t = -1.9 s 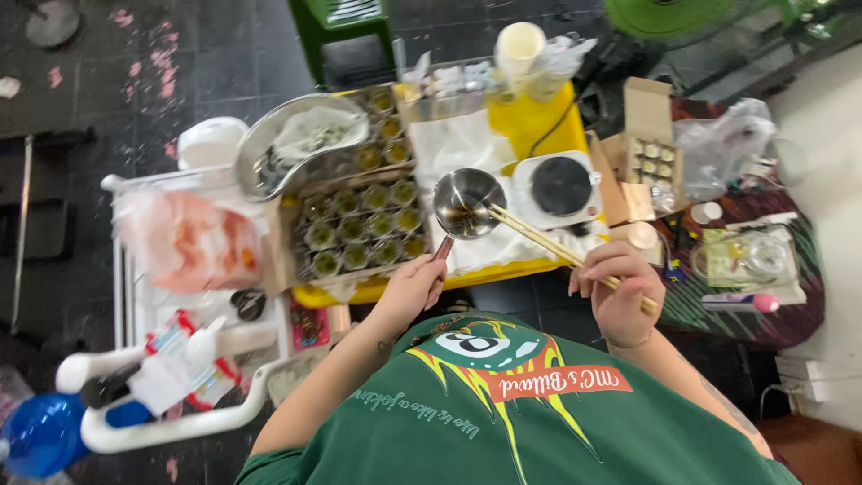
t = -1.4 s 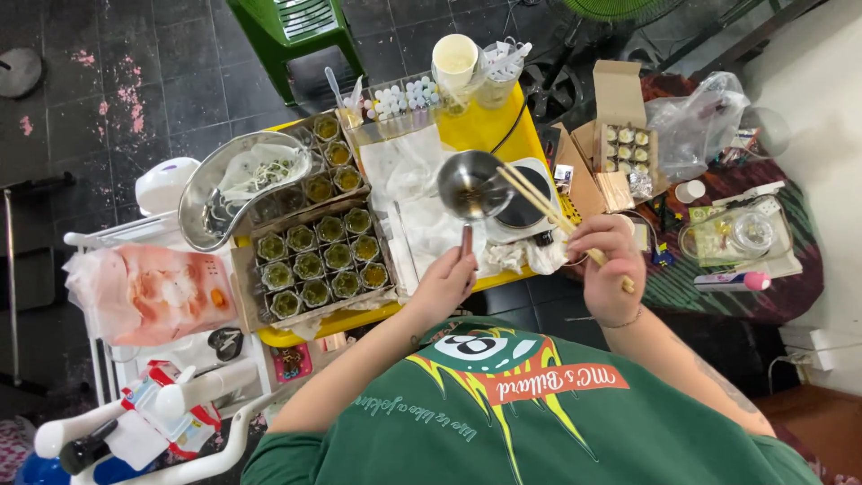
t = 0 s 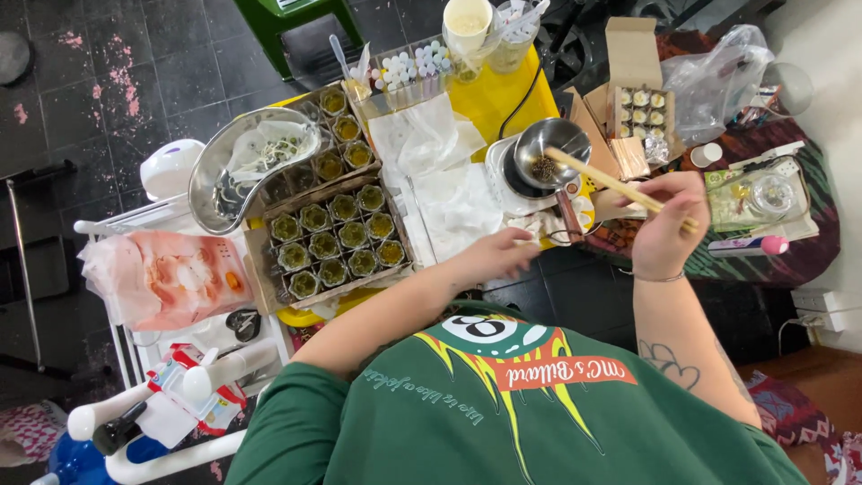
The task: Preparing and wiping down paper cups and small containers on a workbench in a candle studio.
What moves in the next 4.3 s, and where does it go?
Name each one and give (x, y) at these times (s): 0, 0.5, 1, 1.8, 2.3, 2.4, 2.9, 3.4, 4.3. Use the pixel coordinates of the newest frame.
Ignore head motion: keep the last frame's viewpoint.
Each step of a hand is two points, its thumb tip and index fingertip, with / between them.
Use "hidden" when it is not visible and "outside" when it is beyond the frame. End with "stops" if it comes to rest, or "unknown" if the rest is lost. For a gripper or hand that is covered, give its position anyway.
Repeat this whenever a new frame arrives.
pair of wooden chopsticks: (617, 187) (475, 214) (479, 214) (260, 172) (231, 175) (232, 173) (182, 204) (190, 199) (190, 199)
left hand: (534, 249)/(533, 238) (404, 269)/(414, 260) (350, 282)/(363, 275) (302, 310)/(313, 297) (251, 347)/(263, 331) (248, 344)/(261, 329) (257, 329)/(276, 319) (294, 302)/(309, 294) (317, 308)/(329, 296)
right hand: (693, 202)/(653, 190) (469, 259)/(468, 244) (489, 257)/(463, 246) (234, 240)/(233, 225) (193, 216)/(196, 212) (193, 222)/(196, 214) (162, 237)/(166, 219) (417, 227)/(426, 225) (422, 197)/(417, 183)

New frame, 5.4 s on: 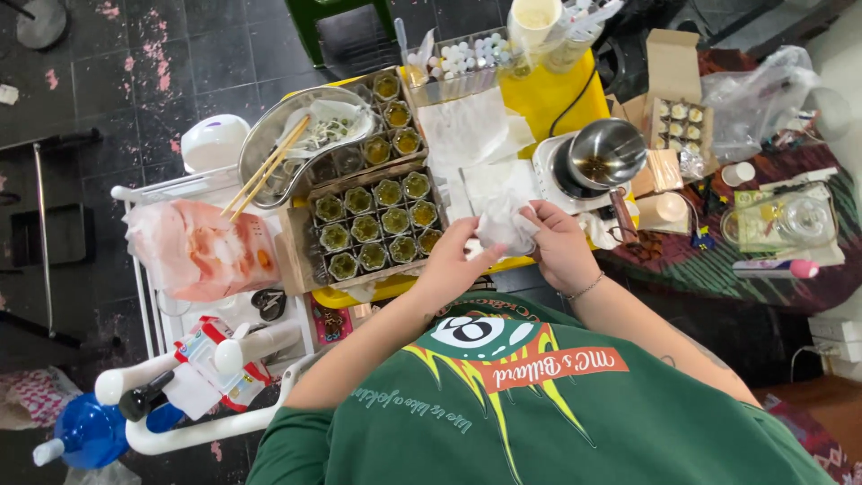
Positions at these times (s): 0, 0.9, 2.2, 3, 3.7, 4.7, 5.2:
white wipe: (505, 225) (499, 235) (489, 190) (459, 145) (489, 123) (476, 133) (473, 135)
left hand: (498, 245)/(490, 221) (462, 235)/(467, 212) (449, 211)/(450, 184) (425, 132)/(437, 98) (442, 112)/(442, 99) (438, 157)/(436, 148) (407, 239)/(407, 223)
right hand: (527, 211)/(517, 209) (540, 207)/(550, 196) (530, 159)/(543, 142) (495, 176)/(474, 142) (540, 99)/(535, 93) (466, 149)/(457, 123) (433, 164)/(442, 139)

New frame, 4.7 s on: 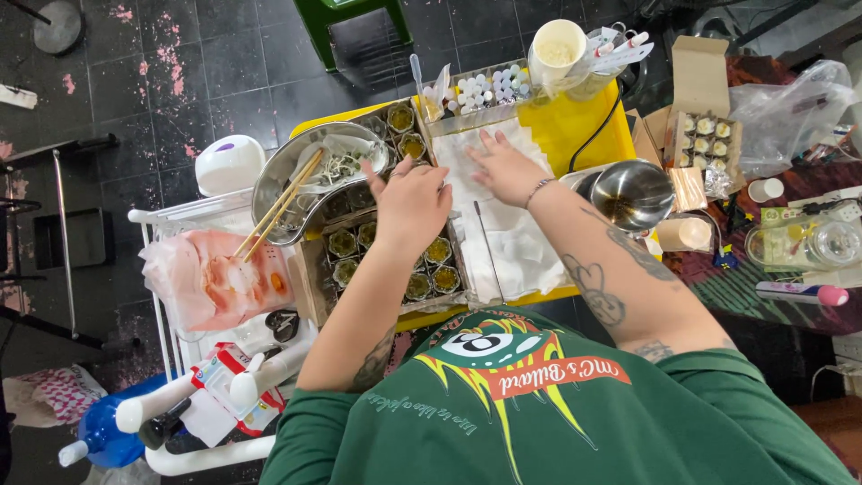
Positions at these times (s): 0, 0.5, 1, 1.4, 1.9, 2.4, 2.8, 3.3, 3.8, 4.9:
steel saucepan with wooden handle: (633, 194) (633, 194) (633, 194) (633, 194) (633, 194) (633, 194) (633, 194) (622, 188) (612, 191) (619, 189)
thin metal rod: (489, 251) (489, 251) (489, 251) (477, 261) (494, 263) (470, 257) (472, 265) stops
left hand: (445, 193)/(444, 182) (413, 280)/(412, 260) (408, 301)/(410, 277) (440, 310)/(444, 287) (440, 322)/(447, 302) (441, 331)/(447, 309) (448, 322)/(453, 300) (478, 318)/(479, 300) (494, 315)/(494, 298) (488, 315)/(488, 296)
right hand: (474, 176)/(465, 148) (439, 190)/(449, 161) (477, 192)/(483, 194) (489, 279)/(498, 280) (506, 288)/(512, 288) (485, 282)/(493, 281) (623, 273)/(655, 267) (659, 247)/(681, 231) (685, 217)/(690, 201) (712, 221)/(750, 191)

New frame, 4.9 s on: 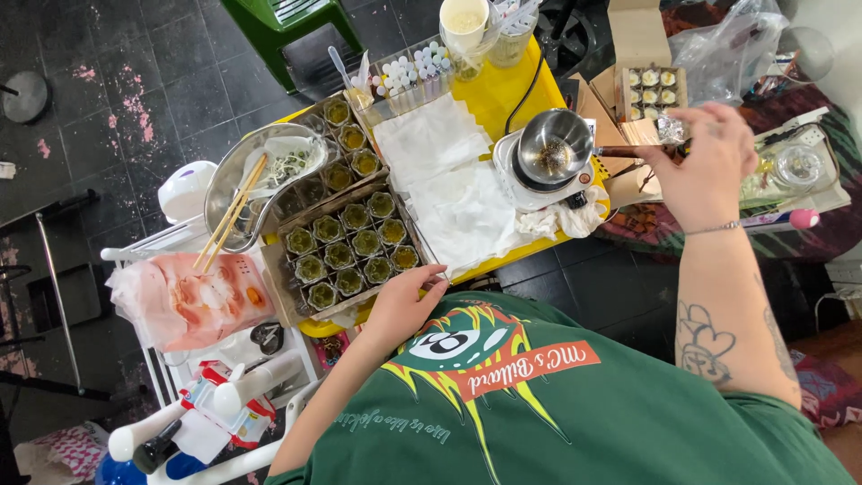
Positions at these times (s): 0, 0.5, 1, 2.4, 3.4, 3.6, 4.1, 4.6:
stack of paper cups in plastic sleeve: hidden hidden hidden (857, 123) (481, 224) (462, 230) (414, 221) (416, 228)
left hand: (444, 286)/(444, 270) (446, 285)/(450, 267) (501, 256)/(503, 245) (476, 243)/(473, 224) (389, 301)/(371, 257) (367, 307)/(365, 266) (353, 314)/(396, 275) (350, 308)/(395, 281)
right hand: (641, 159)/(669, 124) (551, 278)/(562, 276) (607, 259)/(624, 245) outside (612, 182)/(613, 79) (511, 228)/(498, 164) (389, 330)/(380, 261) (369, 325)/(371, 256)

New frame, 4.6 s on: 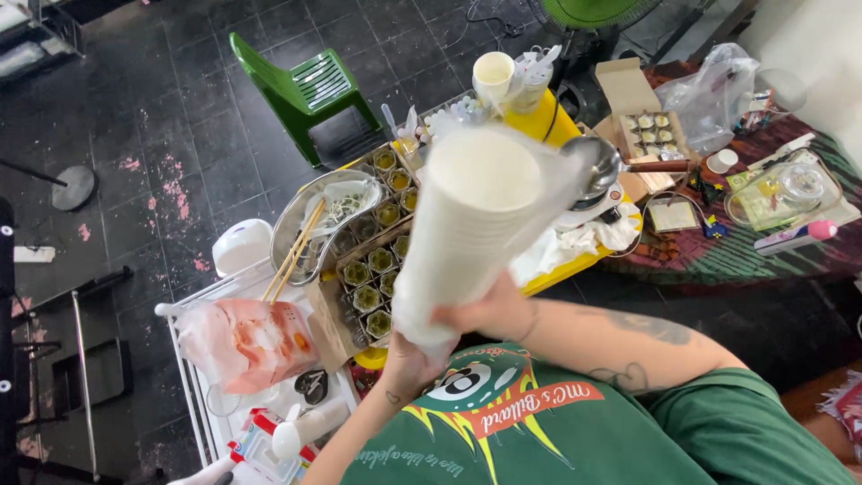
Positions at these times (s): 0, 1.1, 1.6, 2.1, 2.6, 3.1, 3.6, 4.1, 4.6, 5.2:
stack of paper cups in plastic sleeve: (465, 236) (470, 225) (513, 215) (519, 249) (530, 243) (511, 245) (463, 262) (450, 283) (464, 269) (479, 254)
stack of white paper cups: hidden hidden hidden (647, 94) (657, 89) (704, 21) (583, 12) (548, 56) (567, 84) (513, 104)
left hand: (398, 324)/(437, 298) (403, 306)/(444, 283) (429, 300)/(465, 285) (462, 284)/(491, 271) (471, 271)/(500, 260) (469, 271)/(497, 257) (430, 306)/(470, 280) (428, 324)/(463, 290) (436, 308)/(466, 275) (444, 276)/(464, 244)
right hand: (437, 322)/(432, 257) (522, 290)/(538, 100) (522, 269)/(494, 156) (590, 220)/(596, 47) (608, 205)/(581, 92) (653, 105)/(624, 19) (562, 85)/(546, 30) (541, 119)/(519, 63) (559, 122)/(540, 81) (519, 145)/(493, 102)

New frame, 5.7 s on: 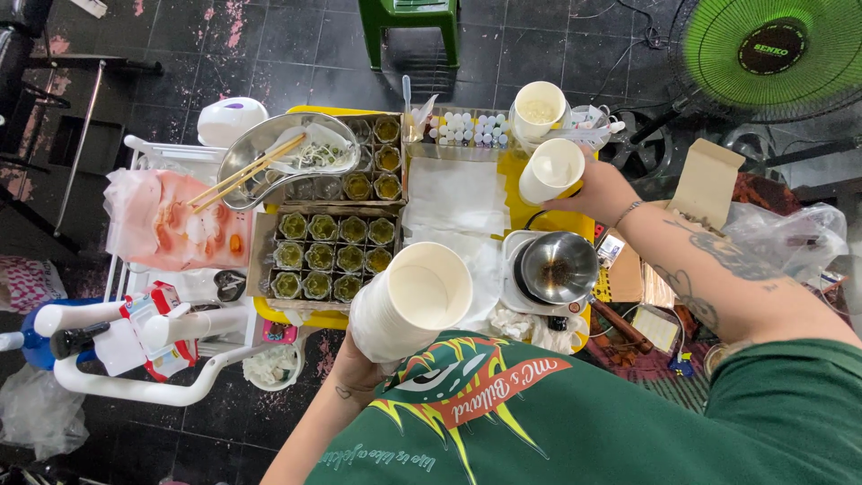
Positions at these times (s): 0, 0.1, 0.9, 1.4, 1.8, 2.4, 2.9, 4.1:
stack of paper cups in plastic sleeve: (408, 303) (404, 300) (396, 298) (394, 300) (399, 302) (420, 286) (455, 292) (340, 293)
metal ruler: (582, 136) (582, 136) (600, 107) (590, 72) (585, 64) (603, 95) stops
left hand: (351, 313)/(410, 281) (347, 314)/(408, 280) (339, 315)/(391, 299) (338, 315)/(389, 300) (340, 316)/(389, 302) (360, 304)/(410, 296) (385, 281)/(427, 285) (369, 344)/(373, 263)
right hand: (545, 207)/(556, 151) (558, 203)/(569, 150) (620, 104)/(619, 82) (618, 51)/(605, 36) (606, 38)/(603, 28) (668, 51)/(676, 42) (436, 389)/(482, 240) (365, 388)/(405, 271)

